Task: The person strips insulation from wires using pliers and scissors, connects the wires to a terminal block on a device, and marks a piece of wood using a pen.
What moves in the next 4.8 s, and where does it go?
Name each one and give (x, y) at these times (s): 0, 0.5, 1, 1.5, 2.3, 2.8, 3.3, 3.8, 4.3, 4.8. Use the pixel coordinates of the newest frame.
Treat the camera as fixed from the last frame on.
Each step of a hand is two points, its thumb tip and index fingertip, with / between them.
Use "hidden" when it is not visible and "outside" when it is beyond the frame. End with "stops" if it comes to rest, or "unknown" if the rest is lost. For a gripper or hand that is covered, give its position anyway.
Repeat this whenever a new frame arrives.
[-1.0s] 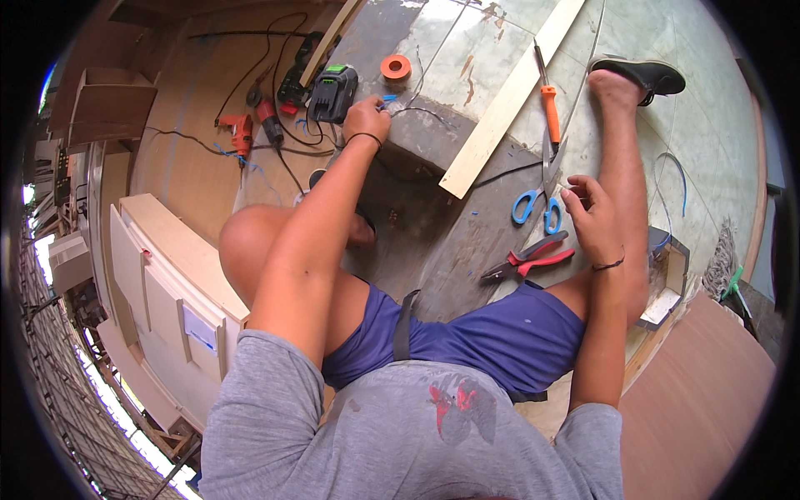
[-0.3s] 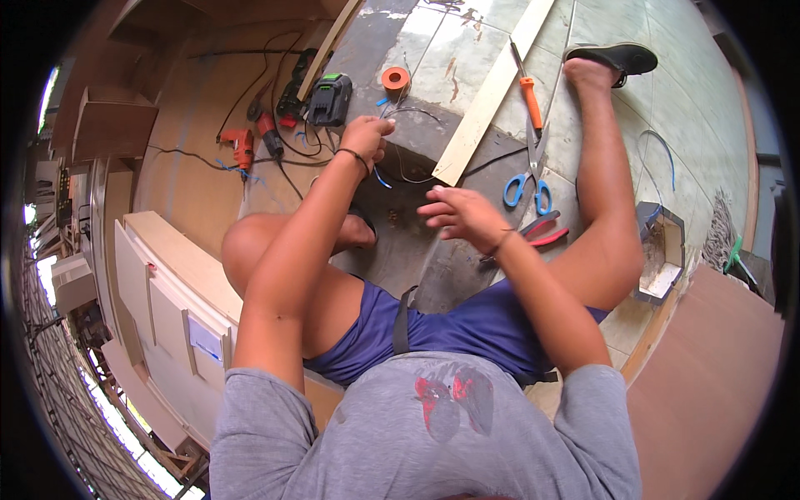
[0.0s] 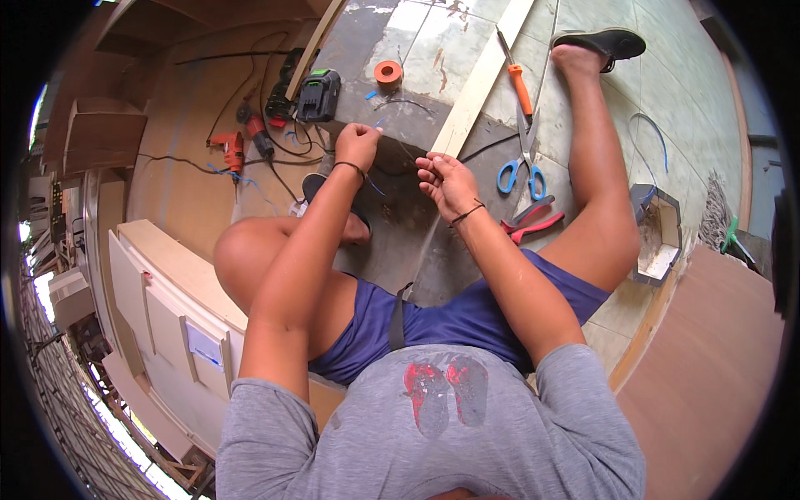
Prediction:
orange-handled soldering iron: (515, 71) (515, 71) (515, 71) (515, 71) (515, 71) (515, 71) (518, 73) (550, 62) (572, 104) (589, 69)
blue-handled scissors: (524, 157) (524, 157) (524, 157) (524, 157) (524, 157) (524, 157) (524, 157) (524, 157) (524, 157) (505, 178)
short blue wire: (372, 185) (424, 153) (416, 106) (412, 107) (412, 122) stops
thin silver solder wire: hidden (389, 140) hidden hidden (406, 139) (403, 141) (396, 142) (390, 142) (396, 144) hidden
left hand: (380, 127)/(376, 134) (420, 150)/(418, 149) (436, 133)/(445, 130) (433, 137)/(441, 135) (450, 163)/(445, 165) (444, 150)/(439, 153) (441, 150)/(438, 148) (435, 139)/(435, 139) (446, 145)/(443, 146) (506, 182)/(501, 179)
right hand: (436, 156)/(427, 155) (420, 179)/(418, 178) (413, 200)/(413, 200) (416, 194)/(415, 195) (445, 178)/(443, 183) (521, 130)/(524, 131) (520, 98)/(527, 93) (536, 92)/(538, 83) (561, 134)/(567, 127) (553, 79)/(563, 64)

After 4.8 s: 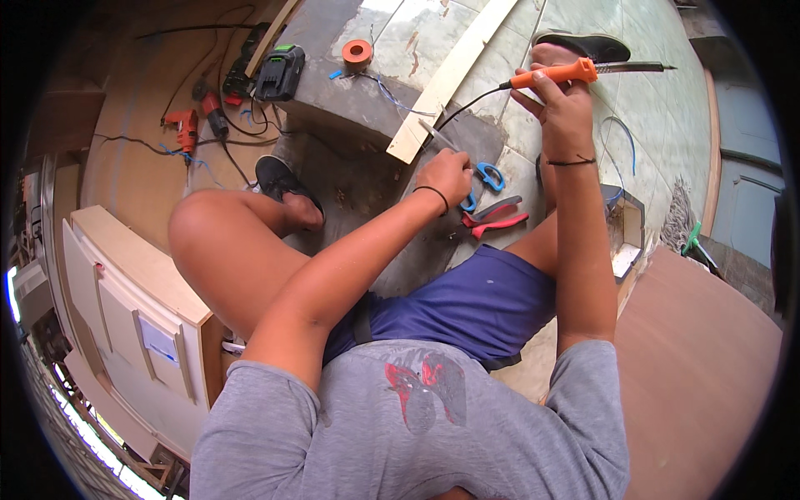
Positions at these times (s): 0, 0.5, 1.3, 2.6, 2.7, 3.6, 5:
orange-handled soldering iron: (581, 70) (559, 37) (513, 158) (481, 171) (484, 172) (455, 187) hidden
short blue wire: (394, 101) (394, 101) (394, 101) (441, 61) (441, 65) (431, 83) (431, 83)
left hand: (471, 173)/(465, 169) (462, 173)/(458, 170) (389, 124)/(384, 125) (423, 90)/(421, 87) (423, 93)/(422, 89) (404, 127)/(401, 126) (410, 128)/(405, 128)
right hand: (537, 74)/(548, 60) (508, 40)/(516, 30) (494, 188)/(489, 172) (458, 205)/(457, 185) (461, 206)/(458, 188) (454, 201)/(458, 206) unknown

